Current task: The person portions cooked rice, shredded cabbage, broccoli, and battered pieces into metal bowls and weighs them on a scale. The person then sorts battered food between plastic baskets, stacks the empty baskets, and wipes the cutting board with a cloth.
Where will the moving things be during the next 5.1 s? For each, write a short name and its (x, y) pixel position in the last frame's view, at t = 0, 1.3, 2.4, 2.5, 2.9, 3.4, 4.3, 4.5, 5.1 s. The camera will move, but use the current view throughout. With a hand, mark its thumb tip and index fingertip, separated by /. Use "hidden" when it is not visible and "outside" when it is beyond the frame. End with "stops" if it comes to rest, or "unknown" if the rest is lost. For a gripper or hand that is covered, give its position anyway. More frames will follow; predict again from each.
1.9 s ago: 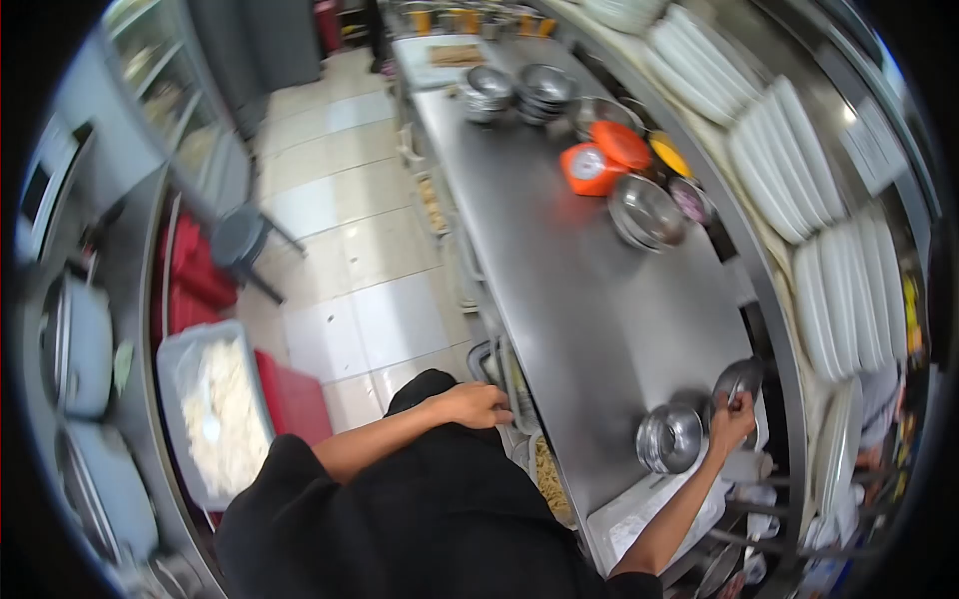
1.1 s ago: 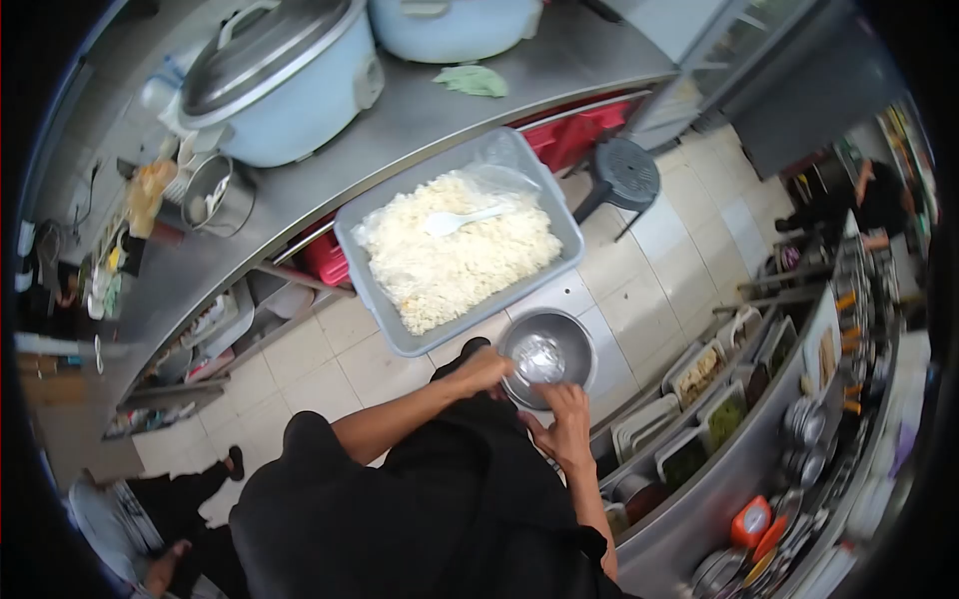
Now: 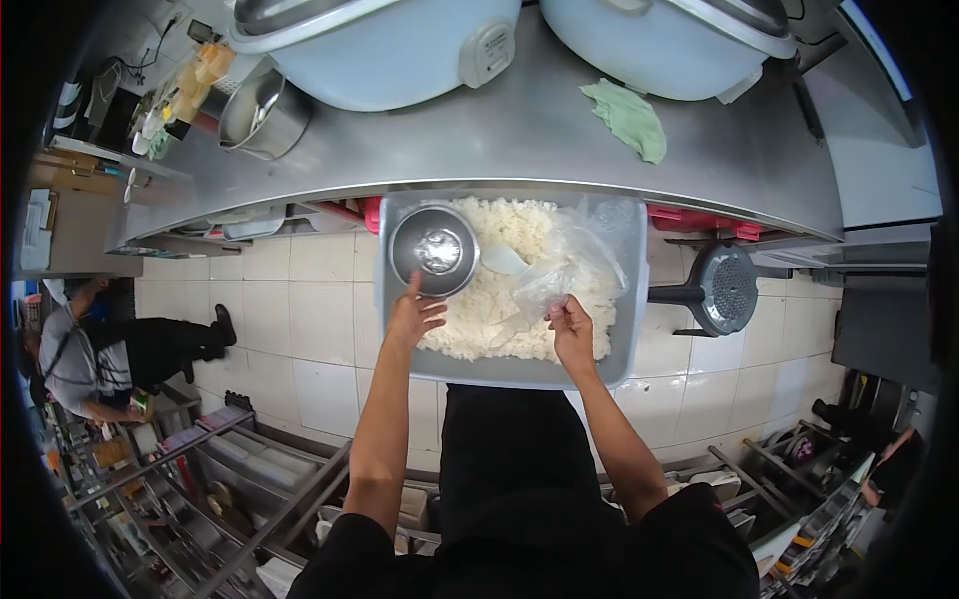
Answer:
small metal bowl: (435, 250) (441, 270) (441, 270) (441, 270) (439, 267) (457, 316) (465, 327) (469, 326) (475, 319)
portion of cooked rice: hidden hidden hidden hidden hidden (490, 315) (468, 325) (482, 328) (473, 315)
left hand: (415, 277)/(433, 288) (497, 479)/(497, 489) (539, 435)/(530, 445) (481, 374)/(476, 373) (431, 291)/(439, 293) (453, 341)/(458, 333) (457, 354)/(457, 347) (463, 354)/(464, 347) (468, 350)/(466, 338)
right hand: (548, 307)/(546, 306) (529, 417)/(494, 423) (565, 324)/(600, 306) (548, 327)/(594, 295) (562, 302)/(588, 289) (478, 293)/(500, 277) (553, 333)/(567, 305) (503, 324)/(515, 300) (466, 324)/(461, 300)

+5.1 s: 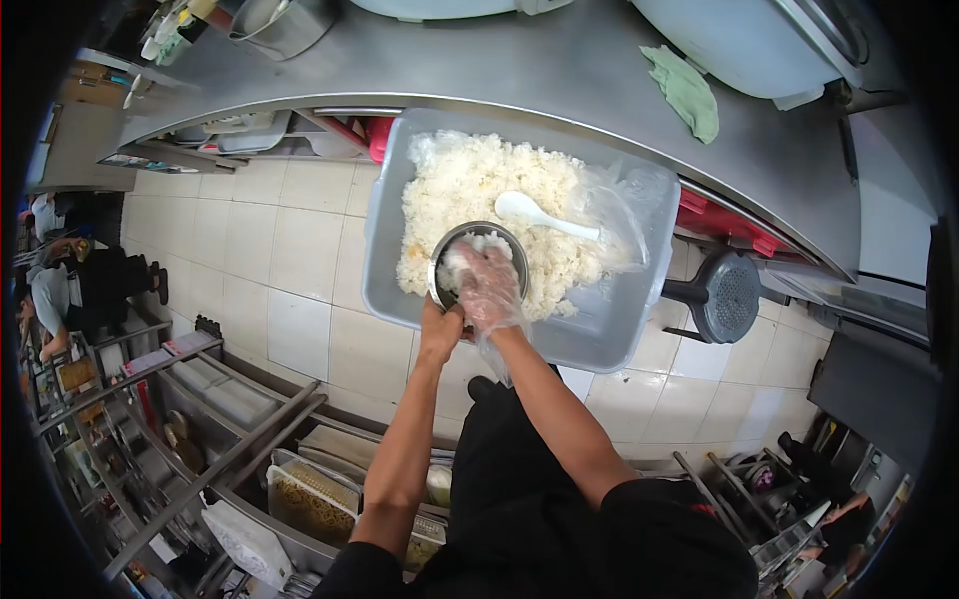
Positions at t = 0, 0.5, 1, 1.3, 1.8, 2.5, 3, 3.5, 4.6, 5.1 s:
small metal bowl: (478, 267) (461, 273) (481, 267) (486, 266) (482, 274) outside outside outside outside outside
portion of cooked rice: (475, 262) (463, 272) (483, 264) (486, 261) (481, 271) outside outside outside outside outside
left hand: (461, 300)/(461, 288) (443, 301)/(452, 297) (465, 296)/(474, 290) (479, 296)/(489, 289) (467, 303)/(472, 293) outside/(420, 592) outside outside outside outside
right hand: (466, 270)/(466, 243) (523, 293)/(541, 256) (541, 286)/(557, 255) (508, 267)/(515, 230) (490, 231)/(491, 205) (511, 322)/(505, 293) (426, 514)/(421, 505) (417, 460)/(411, 450) (420, 502)/(414, 493) (393, 491)/(409, 483)

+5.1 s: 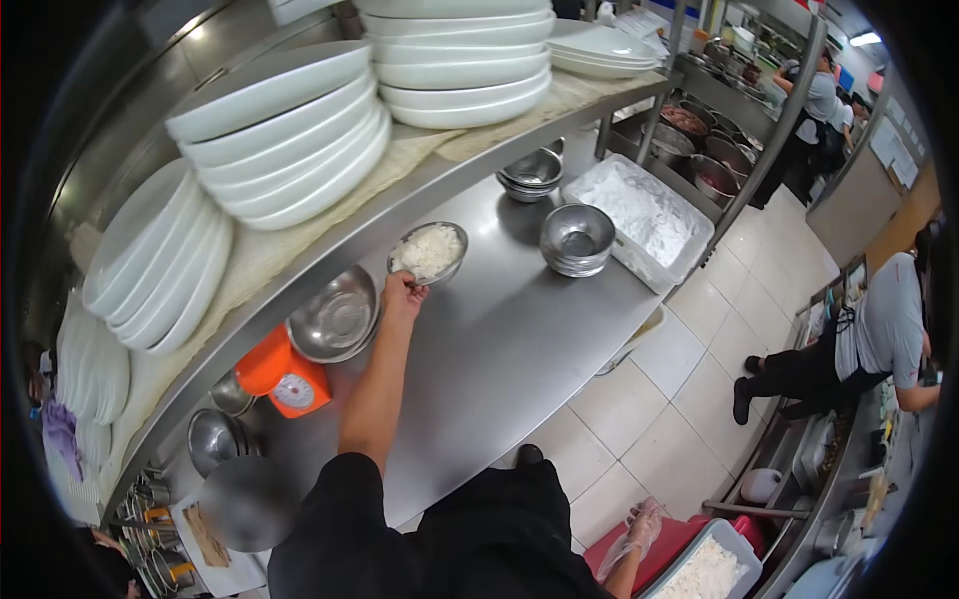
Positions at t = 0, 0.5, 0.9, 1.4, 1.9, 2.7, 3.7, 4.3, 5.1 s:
small metal bowl: (429, 255) (437, 233) stops
small metal bowl: (578, 232) (578, 232) (578, 232) (578, 232) (578, 232) (586, 324) outside (326, 580) (324, 570)
portion of cooked rice: (429, 250) (439, 231) stops
left hand: (411, 270)/(406, 275) (500, 314)/(505, 317) (659, 508)/(630, 518) (713, 593)/(699, 591) (571, 281)/(539, 274) (549, 345)/(542, 344) outside (341, 586)/(339, 591) (338, 576)/(337, 580)
right hand: (650, 494)/(639, 500) (640, 503)/(631, 493) (641, 551)/(633, 521) outside outside (677, 444)/(679, 432) (302, 524)/(297, 506) (324, 510)/(324, 494) (320, 556)/(316, 548)

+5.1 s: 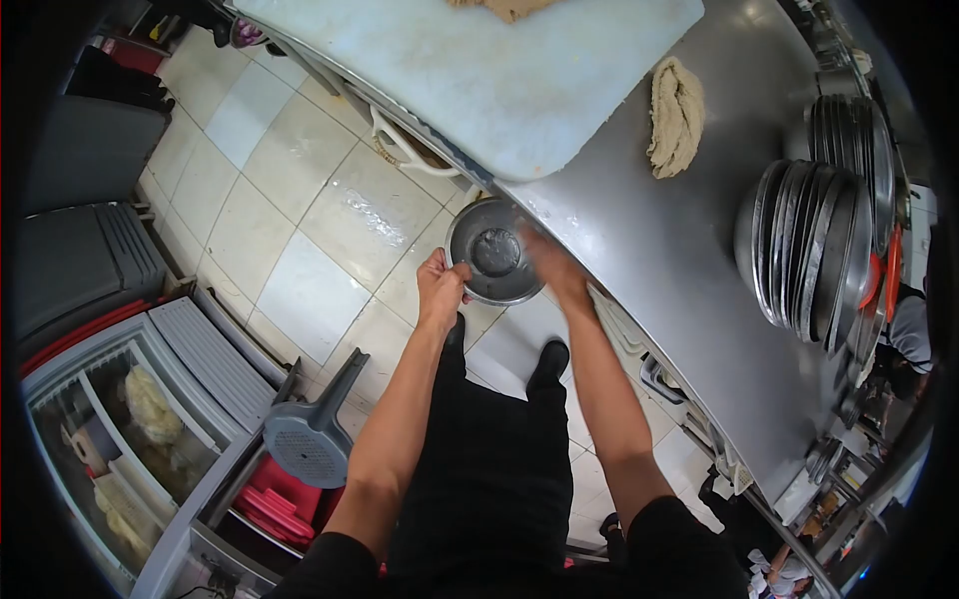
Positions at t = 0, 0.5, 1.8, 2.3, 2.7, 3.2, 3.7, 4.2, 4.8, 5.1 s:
small metal bowl: (498, 252) (502, 263) (873, 396) (875, 349) (882, 378) stops
small metal bowl: hidden hidden (841, 479) (833, 467) (825, 509) (659, 494) (507, 414) (532, 389) (567, 361) (566, 357)
handful of diced meat: hidden (501, 266) (878, 439) (878, 387) (886, 417) hidden hidden hidden hidden hidden
handful of shredded cabbage: hidden hidden hidden hidden hidden hidden hidden (618, 254) (649, 350) (561, 364)
left hand: (468, 264)/(458, 266) (468, 278)/(468, 266) (878, 381)/(875, 376) (877, 334)/(873, 333) (890, 366)/(882, 352) (628, 479)/(623, 481) (479, 418)/(478, 420) (504, 397)/(502, 400) (537, 366)/(536, 369) (534, 366)/(536, 361)
right hand: (518, 228)/(520, 208) (594, 229)/(600, 225) (825, 479)/(838, 478) (820, 474)/(823, 474) (821, 520)/(818, 523) (637, 520)/(639, 517) (628, 311)/(629, 298) (603, 277)/(631, 245) (638, 339)/(647, 322) (574, 366)/(578, 340)

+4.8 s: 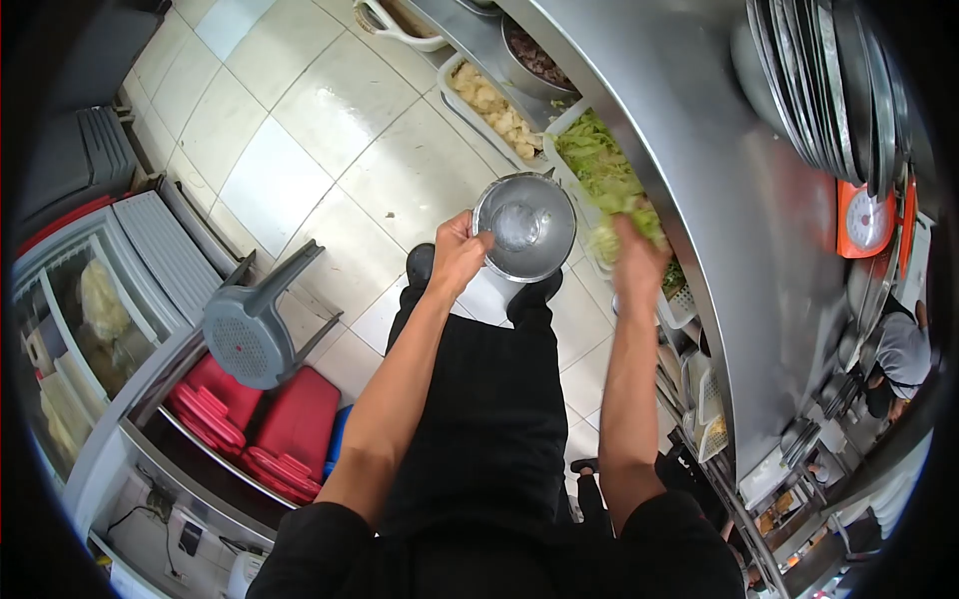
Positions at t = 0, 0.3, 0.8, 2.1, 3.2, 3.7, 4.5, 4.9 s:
small metal bowl: (523, 228) (524, 227) (523, 227) (590, 304) (774, 415) (779, 416) (762, 396) (786, 406)
white basket of shredded cabbage: (602, 172) (602, 172) (578, 156) hidden hidden hidden hidden hidden
handful of shredded cabbage: (626, 229) (514, 227) (517, 224) (592, 297) (772, 408) (778, 412) (763, 395) (787, 406)
left hand: (487, 234)/(485, 236) (485, 236)/(488, 230) (485, 234)/(484, 233) (551, 283)/(558, 280) (767, 405)/(767, 400) unknown
right hand: (613, 210)/(626, 198) (530, 231)/(538, 201) (579, 162)/(598, 151) (648, 277)/(656, 274) (785, 438)/(796, 430) (789, 424)/(796, 420) (777, 415)/(767, 413) (794, 438)/(786, 430)

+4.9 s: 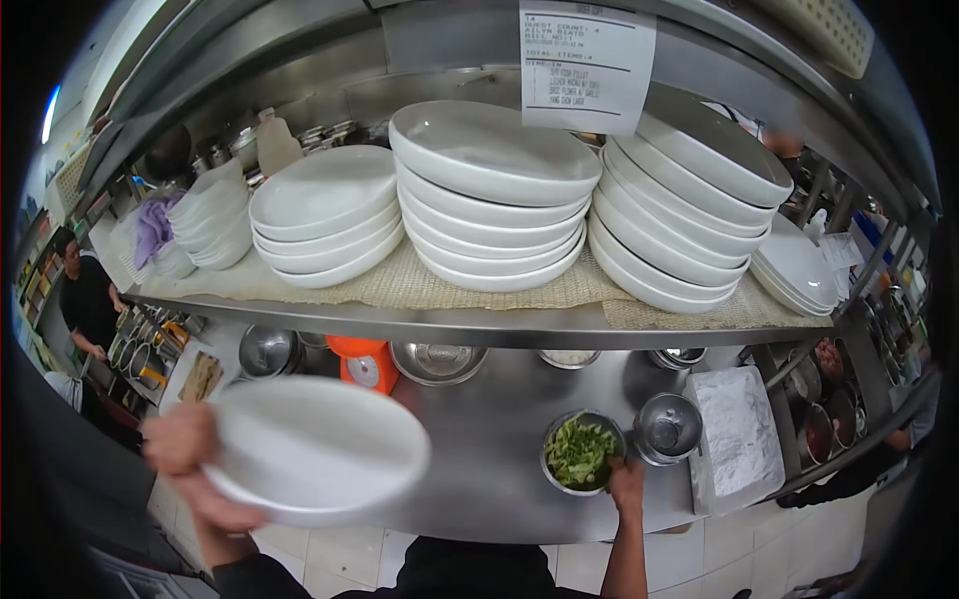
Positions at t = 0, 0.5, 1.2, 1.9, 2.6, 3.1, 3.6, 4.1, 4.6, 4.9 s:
small metal bowl: (569, 358) (569, 358) (563, 361) hidden hidden (524, 335) (524, 335) hidden hidden hidden
small metal bowl: (583, 452) (542, 442) (609, 351) (609, 351) (609, 351) (609, 351) (609, 351) hidden hidden hidden
small metal bowl: (679, 355) (679, 355) hidden hidden (679, 354) (273, 525) (230, 559) (200, 523) (207, 507) (206, 495)
white oval dish: (312, 448) (514, 464) (552, 448) (605, 384) (600, 363) (600, 363) (600, 363) hidden hidden hidden
handful of shredded cabbage: (580, 452) (542, 442) (610, 353) (610, 353) (610, 353) (610, 353) hidden hidden hidden hidden
left hand: (277, 515)/(205, 457) (543, 511)/(515, 497) (549, 349)/(551, 353) (517, 317)/(524, 327) (465, 485)/(475, 483) (297, 554)/(314, 563) (255, 577)/(254, 583) (217, 548)/(215, 550) (220, 528)/(218, 527) (221, 514)/(218, 515)
right hand: (611, 456)/(609, 459) (570, 445)/(570, 452) (535, 500)/(546, 482) (580, 384)/(584, 379) (688, 336)/(694, 331) (344, 540)/(345, 538) (259, 535)/(248, 517) (250, 491)/(245, 475) (247, 460)/(255, 445) (236, 468)/(246, 463)

